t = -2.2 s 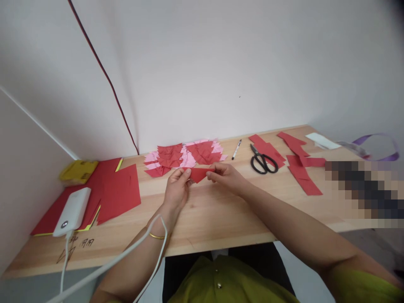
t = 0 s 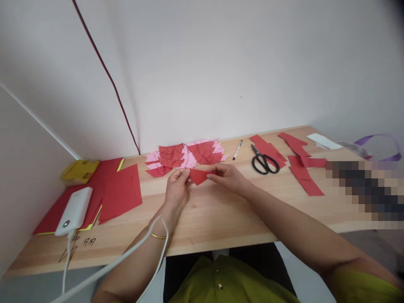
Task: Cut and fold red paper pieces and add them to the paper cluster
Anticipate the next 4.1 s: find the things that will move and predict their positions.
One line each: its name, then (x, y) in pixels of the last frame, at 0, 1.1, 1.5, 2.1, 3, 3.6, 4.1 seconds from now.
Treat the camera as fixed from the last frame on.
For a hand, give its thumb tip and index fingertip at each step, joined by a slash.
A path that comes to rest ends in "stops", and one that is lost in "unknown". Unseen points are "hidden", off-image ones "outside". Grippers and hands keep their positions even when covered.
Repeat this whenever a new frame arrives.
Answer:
left hand: (191, 169)/(190, 175) (197, 174)/(194, 176) (196, 173)/(193, 174) (186, 167)/(185, 173) (206, 179)/(206, 178) stops

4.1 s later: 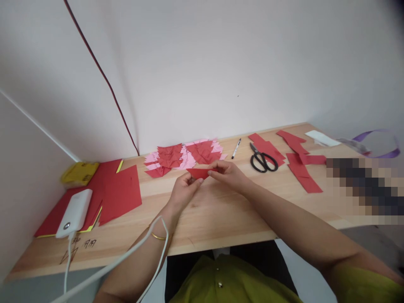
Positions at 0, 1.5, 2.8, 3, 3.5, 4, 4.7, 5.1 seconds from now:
left hand: (203, 179)/(201, 177) (196, 175)/(194, 178) (189, 177)/(193, 178) (186, 176)/(189, 178) (190, 171)/(192, 172) (203, 178)/(201, 180) stops
right hand: (209, 173)/(208, 173) (220, 171)/(218, 172) (212, 173)/(213, 178) (212, 172)/(216, 177) (214, 168)/(217, 173) (210, 168)/(213, 175) (214, 165)/(217, 169) (205, 181)/(203, 179)

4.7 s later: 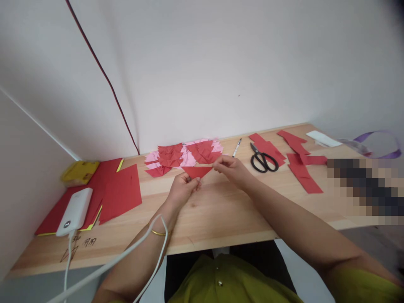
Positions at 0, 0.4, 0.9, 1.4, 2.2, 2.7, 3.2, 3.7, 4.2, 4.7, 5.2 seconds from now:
folded red paper triangle: (197, 172) (201, 172) (198, 173) (200, 171) (201, 171) (201, 170) (201, 169) (202, 169) (201, 176) (199, 175) (203, 180)
left hand: (202, 178)/(200, 180) (203, 179)/(203, 181) (202, 180)/(201, 181) (204, 181)/(203, 178) (200, 179)/(198, 181) (189, 174)/(186, 174) (189, 173)/(187, 175) (189, 169)/(190, 170) (198, 174)/(198, 180) (193, 170)/(193, 173) (202, 177)/(201, 179)
right hand: (214, 165)/(217, 169) (205, 181)/(204, 178) (219, 166)/(220, 167) (208, 171)/(211, 175) (204, 180)/(203, 181) (206, 179)/(207, 181) (206, 178)/(211, 181) (206, 177)/(206, 179) (207, 174)/(208, 176) (209, 173)/(208, 176) (209, 180)/(209, 182)

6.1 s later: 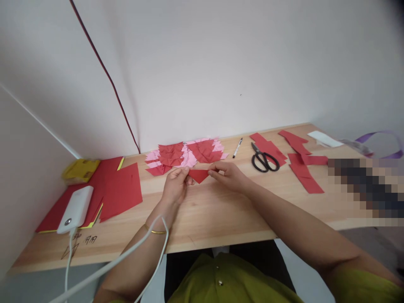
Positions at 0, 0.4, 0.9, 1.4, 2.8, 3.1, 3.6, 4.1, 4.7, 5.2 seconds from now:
folded red paper triangle: (199, 175) (200, 171) (201, 172) (209, 177) (207, 181) (203, 190) (205, 182) (207, 180) (198, 178) (198, 171)
left hand: (191, 167)/(191, 175) (197, 172)/(197, 175) (197, 172)/(195, 175) (204, 178)/(202, 183) (199, 174)/(197, 177) (202, 176)/(199, 179) (201, 174)/(201, 172) (204, 178)/(203, 181) (190, 167)/(190, 175) (197, 172)/(196, 175)
right hand: (210, 172)/(210, 176) (211, 168)/(214, 174) (206, 183)/(212, 186) (208, 174)/(211, 176) (207, 174)/(215, 181) (204, 181)/(210, 186) (206, 173)/(210, 179) (205, 176)/(208, 178) (206, 179)/(213, 182) (206, 178)/(212, 182)

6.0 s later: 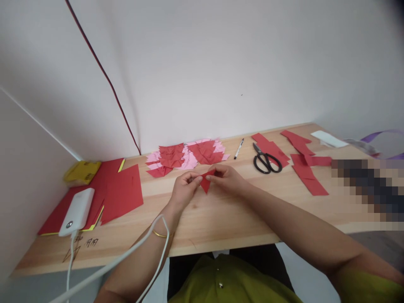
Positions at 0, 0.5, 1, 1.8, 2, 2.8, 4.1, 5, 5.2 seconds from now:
folded red paper triangle: (206, 182) (204, 186) (203, 187) (205, 187) (203, 183) (204, 189) (213, 172) (201, 185) (203, 181)
right hand: (207, 177)/(207, 178) (207, 180)/(209, 181) (207, 180)/(209, 182) (207, 179)/(210, 182) (209, 175)/(212, 178) (208, 182)/(212, 187) (216, 165)/(217, 167) (208, 179)/(212, 182) (211, 171)/(215, 174)

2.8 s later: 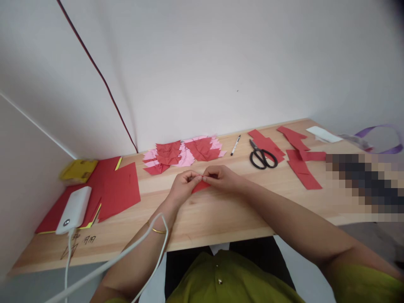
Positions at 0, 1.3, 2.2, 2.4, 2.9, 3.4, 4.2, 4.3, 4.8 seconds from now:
folded red paper triangle: (201, 185) (209, 169) (198, 182) (199, 177) (208, 176) (211, 177) (204, 171) (197, 167) (198, 176)
left hand: (202, 177)/(200, 179) (194, 171)/(195, 172) (198, 174)/(197, 177) (196, 173)/(194, 176) (204, 181)/(200, 184) (204, 182)/(202, 185) (202, 178)/(199, 181) (199, 175)/(196, 177) (197, 174)/(196, 173)
right hand: (204, 178)/(208, 183) (212, 161)/(214, 164) (204, 175)/(208, 178) (207, 168)/(211, 171) (206, 167)/(209, 169) (205, 172)/(208, 175) (207, 166)/(203, 166) (206, 168)/(204, 165) (204, 176)/(205, 176)

